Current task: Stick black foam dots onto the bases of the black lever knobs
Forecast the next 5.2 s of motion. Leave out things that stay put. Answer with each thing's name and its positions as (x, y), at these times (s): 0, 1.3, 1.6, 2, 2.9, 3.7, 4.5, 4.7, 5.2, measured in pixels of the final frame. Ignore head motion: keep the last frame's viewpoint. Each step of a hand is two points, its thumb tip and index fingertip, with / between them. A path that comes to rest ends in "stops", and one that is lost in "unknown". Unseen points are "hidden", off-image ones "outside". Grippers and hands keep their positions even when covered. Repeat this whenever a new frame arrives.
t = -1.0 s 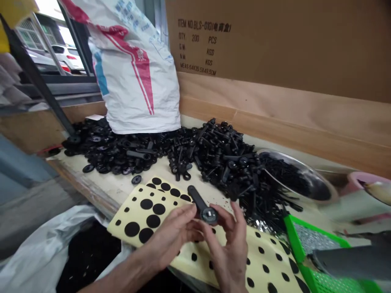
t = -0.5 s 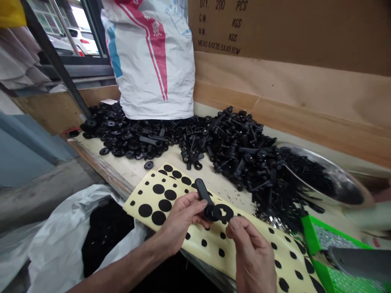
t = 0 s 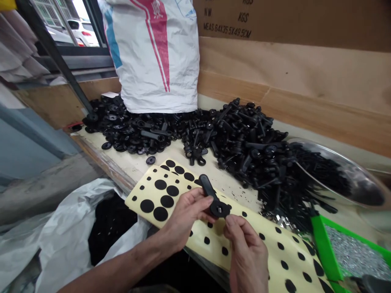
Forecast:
black lever knob: (211, 197) (211, 195) (211, 193) (211, 193) (211, 193) (208, 192) (205, 196) (205, 199) (198, 200)
black foam ring: (221, 210) (220, 208) (219, 207) (219, 207) (218, 206) (216, 203) (211, 209) (211, 212) (202, 216)
left hand: (215, 197)/(218, 200) (214, 194)/(220, 195) (213, 192)/(219, 192) (213, 192)/(219, 192) (214, 193)/(218, 193) (215, 202)/(215, 192) (209, 201)/(213, 198) (210, 206)/(215, 199) (204, 201)/(211, 198)
right hand: (229, 216)/(227, 225) (227, 212)/(226, 223) (228, 212)/(226, 222) (227, 211)/(225, 221) (227, 210)/(224, 221) (225, 211)/(221, 214) (238, 212)/(234, 197) (229, 211)/(221, 211) (208, 217)/(207, 211)

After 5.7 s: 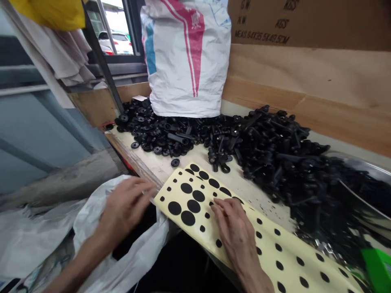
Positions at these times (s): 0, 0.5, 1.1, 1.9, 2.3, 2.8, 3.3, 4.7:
black lever knob: hidden hidden hidden hidden (255, 177) (258, 218) (240, 208) (240, 206)
black foam ring: (199, 196) (197, 196) (201, 201) (291, 245) (294, 232) (286, 203) (258, 225) (246, 222)
left hand: (153, 193)/(156, 188) (195, 207)/(198, 196) (195, 198)/(197, 198) (255, 183)/(254, 172) (255, 184)/(250, 179) (256, 223)/(255, 221) (242, 207)/(244, 207) (245, 211)/(246, 205)
right hand: (216, 206)/(213, 202) (204, 197)/(205, 194) (208, 200)/(207, 206) (303, 262)/(308, 265) (309, 250)/(304, 252) (264, 236)/(286, 216) (274, 233)/(269, 250) (255, 225)/(251, 235)

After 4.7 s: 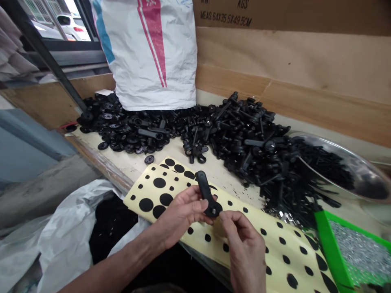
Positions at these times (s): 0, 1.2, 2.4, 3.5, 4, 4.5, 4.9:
black lever knob: (206, 195) (173, 202) hidden hidden hidden hidden hidden
black lever knob: hidden hidden hidden (249, 161) (214, 203) (203, 198) (203, 195)
black foam ring: (214, 210) (178, 220) hidden hidden hidden hidden hidden
black foam ring: (159, 183) (159, 183) (151, 189) (268, 216) (253, 185) (232, 194) (239, 204)
left hand: (210, 200)/(213, 193) (181, 205)/(180, 202) (150, 189)/(152, 185) (237, 166)/(245, 168) (213, 195)/(216, 187) (210, 196)/(211, 198) (205, 192)/(210, 192)
right hand: (221, 212)/(220, 221) (194, 213)/(190, 212) (157, 185)/(158, 192) (278, 231)/(274, 233) (242, 216)/(250, 193) (212, 220)/(225, 205) (249, 211)/(248, 227)

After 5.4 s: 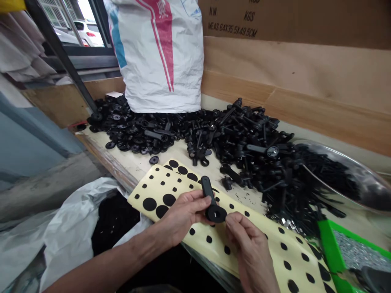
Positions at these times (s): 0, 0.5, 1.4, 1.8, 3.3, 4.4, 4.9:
black lever knob: (211, 200) (211, 200) (211, 201) (211, 201) (202, 206) hidden hidden
black foam ring: (217, 214) (215, 215) (215, 215) (215, 216) (208, 223) hidden hidden
left hand: (214, 197)/(217, 201) (215, 198)/(219, 203) (216, 197)/(219, 202) (217, 199)/(221, 203) (211, 216)/(210, 204) (162, 216)/(168, 201) (158, 210)/(160, 199)
right hand: (227, 215)/(228, 229) (225, 216)/(225, 227) (224, 215)/(224, 227) (225, 216)/(225, 228) (214, 209)/(212, 219) (174, 201)/(175, 198) (173, 203)/(173, 212)

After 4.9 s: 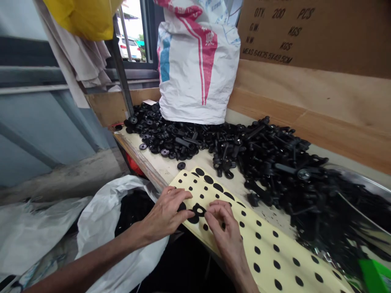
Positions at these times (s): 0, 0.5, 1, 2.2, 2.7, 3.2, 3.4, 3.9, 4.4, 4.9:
black lever knob: hidden hidden hidden (259, 192) (252, 202) (264, 215) stops
black lever knob: hidden hidden hidden (265, 221) (251, 183) stops
black foam ring: (199, 210) (251, 227) (334, 267) hidden hidden (278, 234) (275, 233) (274, 233) (272, 232) (275, 232)
left hand: (193, 213)/(195, 203) (243, 222)/(239, 223) (269, 207)/(266, 195) (265, 201)/(265, 197) (258, 202)/(261, 205) (267, 212)/(271, 216) (269, 214)/(273, 218) (268, 215)/(272, 219) (268, 215)/(271, 219) (272, 222)/(270, 218)
right hand: (208, 210)/(207, 218) (258, 234)/(252, 235) (327, 282)/(337, 284) (289, 218)/(317, 205) (290, 217)/(294, 206) (288, 239)/(283, 253) (284, 238)/(279, 251) (281, 238)/(276, 248) (279, 238)/(273, 246) (278, 235)/(274, 246)

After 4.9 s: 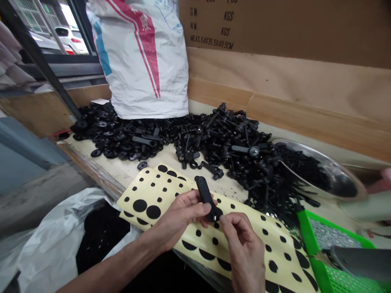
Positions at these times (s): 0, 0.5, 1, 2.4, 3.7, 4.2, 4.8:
black lever knob: (207, 199) (200, 200) (126, 208) hidden hidden hidden hidden
black lever knob: (212, 170) (212, 170) (212, 170) (212, 170) (209, 202) (204, 199) (199, 200)
black foam ring: (153, 212) (153, 212) (153, 212) (156, 215) (226, 207) (217, 208) (215, 207)
left hand: (213, 206)/(215, 201) (208, 213)/(209, 200) (127, 232)/(130, 228) (149, 211)/(147, 218) (216, 211)/(218, 199) (208, 215)/(189, 177) (198, 192)/(194, 182)
right hand: (224, 216)/(223, 227) (221, 216)/(229, 224) (208, 224)/(206, 221) (168, 214)/(169, 206) (236, 213)/(229, 218) (225, 212)/(223, 221) (222, 209)/(221, 221)

